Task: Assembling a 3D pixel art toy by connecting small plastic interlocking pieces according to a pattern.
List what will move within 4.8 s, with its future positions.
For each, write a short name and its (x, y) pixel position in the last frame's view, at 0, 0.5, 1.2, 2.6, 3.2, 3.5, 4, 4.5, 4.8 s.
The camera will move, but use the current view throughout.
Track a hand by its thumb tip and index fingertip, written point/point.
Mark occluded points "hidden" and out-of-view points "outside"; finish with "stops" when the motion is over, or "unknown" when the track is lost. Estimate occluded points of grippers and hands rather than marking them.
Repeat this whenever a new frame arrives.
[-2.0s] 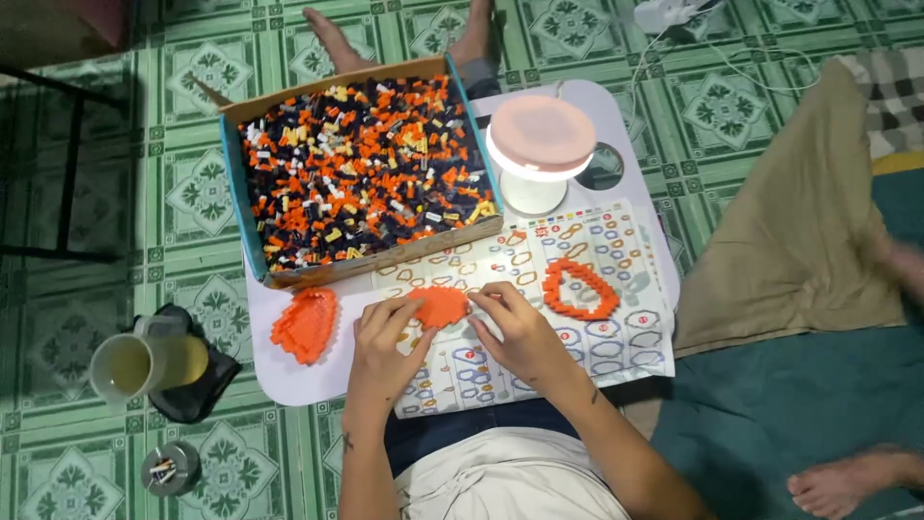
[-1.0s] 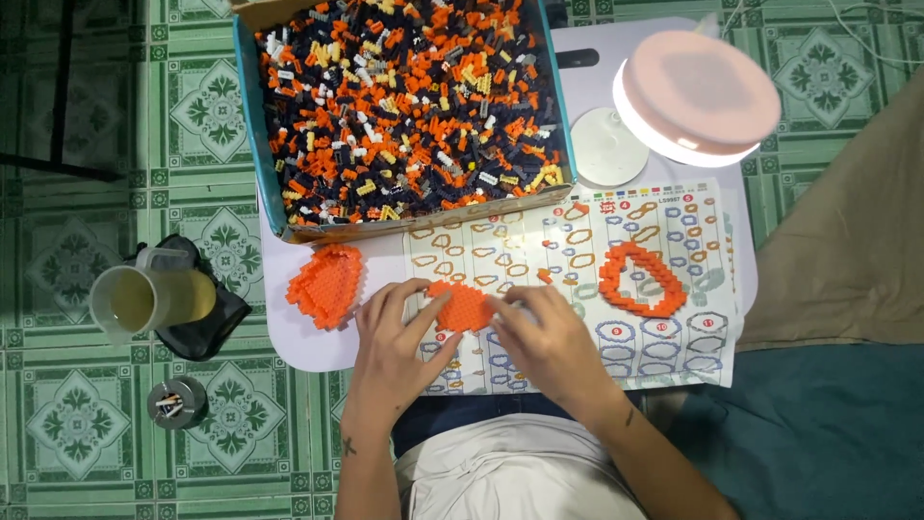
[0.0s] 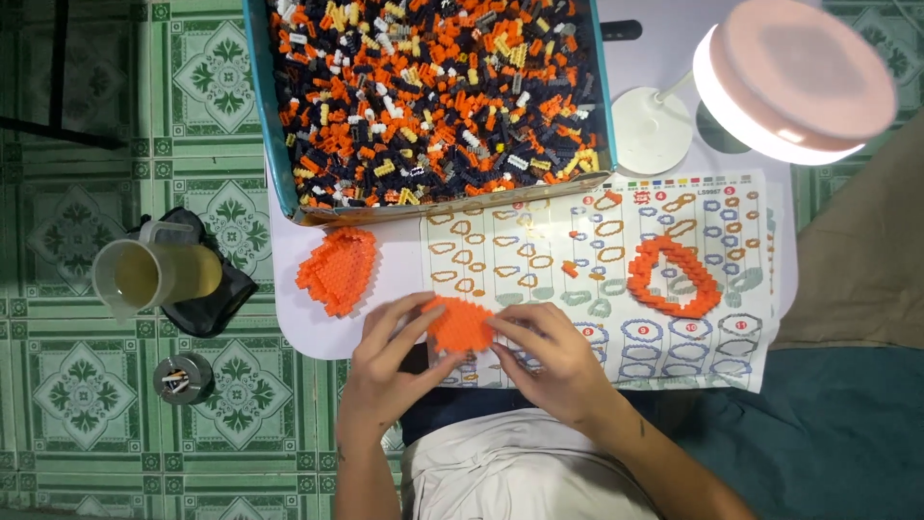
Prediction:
flat orange brick plate: (461, 325) (453, 355) (452, 357) (453, 360) (452, 353) (463, 349) (461, 348) (465, 346) (469, 349)
tiny orange brick: (573, 235) (573, 235) (573, 235) (573, 235) (573, 235) (570, 233) (564, 230) (521, 313) (508, 331)
left hand: (462, 362)/(443, 312) (453, 395)/(430, 333) (440, 394)/(422, 340) (450, 400)/(426, 351) (458, 372)/(456, 336) (467, 365)/(464, 324) (472, 365)/(462, 317) stops
right hand: (500, 350)/(487, 322) (502, 369)/(482, 338) (496, 365)/(480, 336) (499, 360)/(487, 346) (504, 366)/(495, 339) (573, 247)/(570, 233) (571, 239)/(569, 229) (532, 328)/(524, 317) (522, 341)/(516, 329)

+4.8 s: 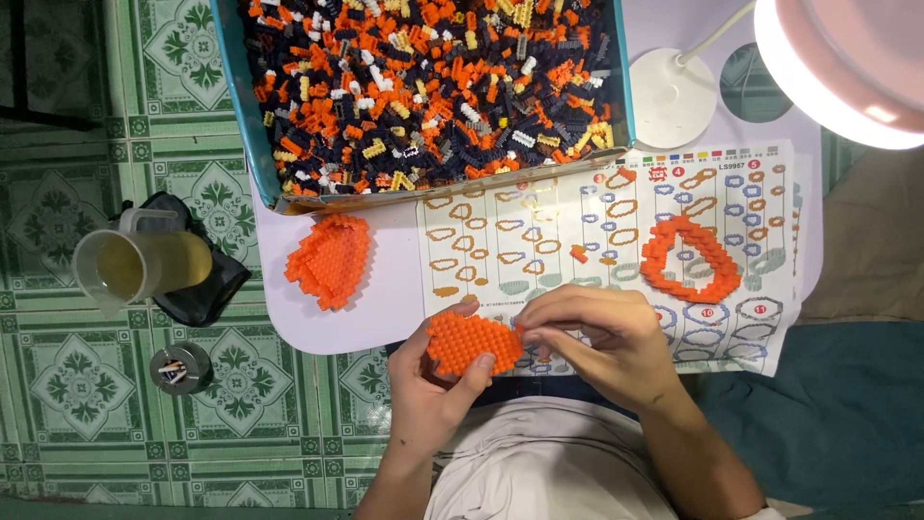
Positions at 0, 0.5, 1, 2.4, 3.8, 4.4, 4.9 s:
flat orange brick plate: (474, 344) (477, 345) (479, 348) (467, 327) (446, 318) (420, 320) (414, 318)
tiny orange brick: (517, 331) (515, 333) (515, 330) hidden (530, 281) (526, 265) (527, 269)
left hand: (485, 363)/(473, 310) (490, 364)/(477, 314) (492, 365)/(480, 317) (481, 345)/(469, 303) (454, 328)/(452, 348) (419, 328)/(410, 298) (411, 329)/(389, 295)
right hand: (533, 340)/(525, 329) (527, 349)/(523, 334) (526, 348)/(526, 331) (522, 336)/(514, 322) (538, 288)/(523, 271) (538, 269)/(528, 258) (540, 269)/(530, 258)

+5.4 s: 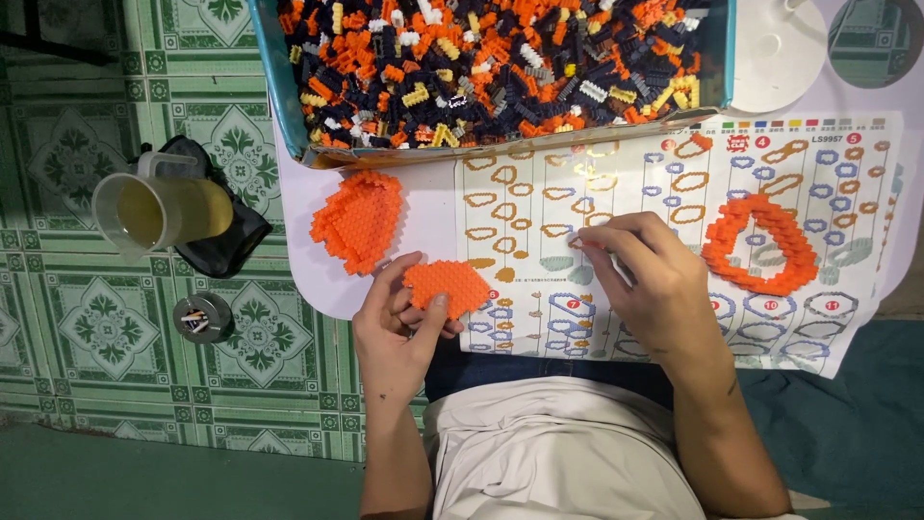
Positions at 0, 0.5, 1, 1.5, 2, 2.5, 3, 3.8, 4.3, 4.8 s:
right hand: (589, 243)/(581, 232) (598, 243)/(587, 232) (531, 325)/(490, 313) (529, 318)/(488, 300) (535, 311)/(490, 291) (539, 311)/(501, 292) (543, 307)/(523, 298) stops

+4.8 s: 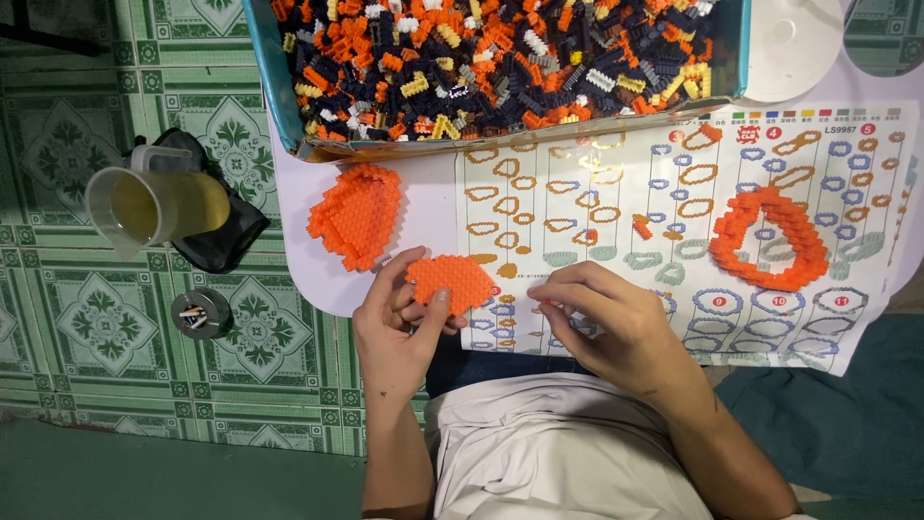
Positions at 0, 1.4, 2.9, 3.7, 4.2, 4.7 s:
flat orange brick plate: (449, 285) (501, 285) (508, 236) (515, 252) (548, 313) (555, 321)
small orange brick: (638, 220) (658, 220) (610, 290) (636, 250) (591, 274) (589, 287)
left hand: (440, 295)/(420, 254) (501, 307)/(475, 245) (599, 300)/(598, 283) (525, 261)/(486, 214) (540, 308)/(540, 280) (548, 316)/(550, 290)
right hand: (549, 302)/(531, 299) (654, 239)/(661, 214) (630, 307)/(630, 284) (637, 266)/(638, 245) (603, 289)/(591, 271) (600, 300)/(588, 282)

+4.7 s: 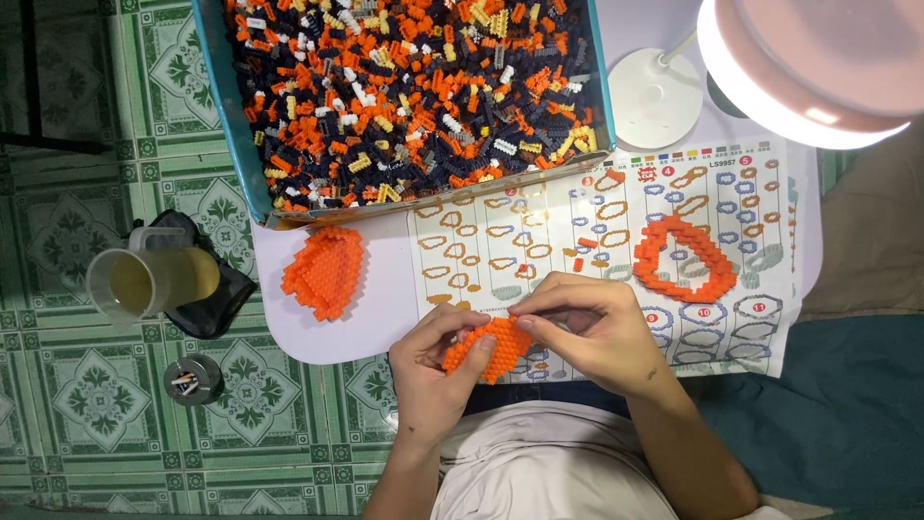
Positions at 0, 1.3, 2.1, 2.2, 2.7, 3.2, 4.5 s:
flat orange brick plate: (487, 348) (476, 381) (438, 344) (430, 341) (404, 342) stops
orange brick ring: (683, 260) (683, 260) (676, 262) (676, 266) (537, 315) (475, 311) (484, 316)
left hand: (490, 348)/(488, 324) (487, 398)/(482, 351) (429, 366)/(432, 352) (424, 368)/(428, 347) (391, 358)/(387, 336) stops
right hand: (526, 329)/(514, 314) (520, 379)/(514, 363) (643, 319)/(676, 222) (648, 304)/(671, 222) (536, 358)/(513, 302) (486, 348)/(459, 298) (503, 357)/(469, 300)

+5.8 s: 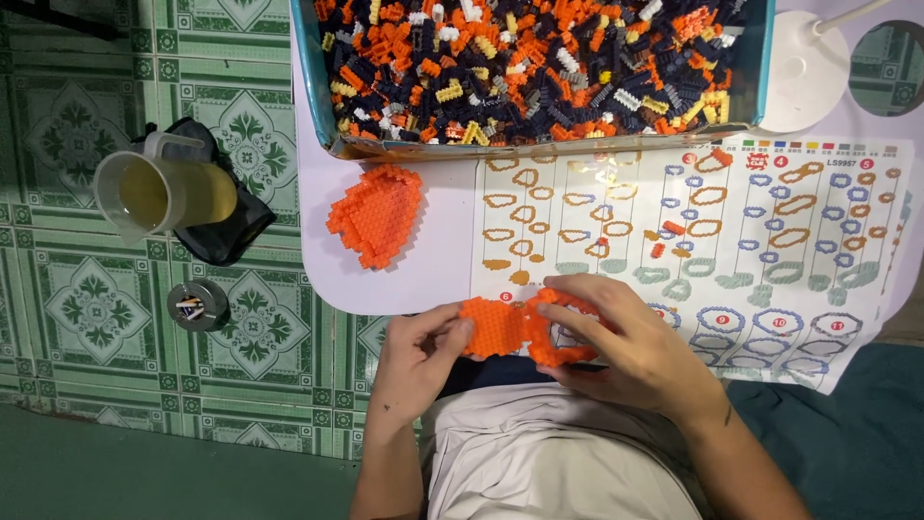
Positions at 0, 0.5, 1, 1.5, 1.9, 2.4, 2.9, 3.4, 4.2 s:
flat orange brick plate: (494, 326) (492, 330) (517, 340) (517, 340) (521, 334) (527, 326) (537, 311) (548, 297) (519, 307)
orange brick ring: (569, 326) (566, 328) (537, 338) (534, 337) (533, 324) (534, 314) (550, 302) (579, 295) (781, 230)
left hand: (468, 329)/(474, 329) (463, 328)/(471, 321) (489, 347)/(504, 303) (510, 360)/(516, 308) (494, 341)/(496, 298) (498, 339)/(493, 303) (509, 334)/(500, 285) (511, 321)/(518, 267) (514, 324)/(498, 281)
right hand: (553, 368)/(540, 308) (544, 368)/(536, 309) (522, 376)/(512, 324) (521, 374)/(515, 328) (590, 339)/(571, 291) (582, 349)/(574, 301) (603, 325)/(591, 292) (646, 314)/(632, 288) (824, 246)/(887, 206)

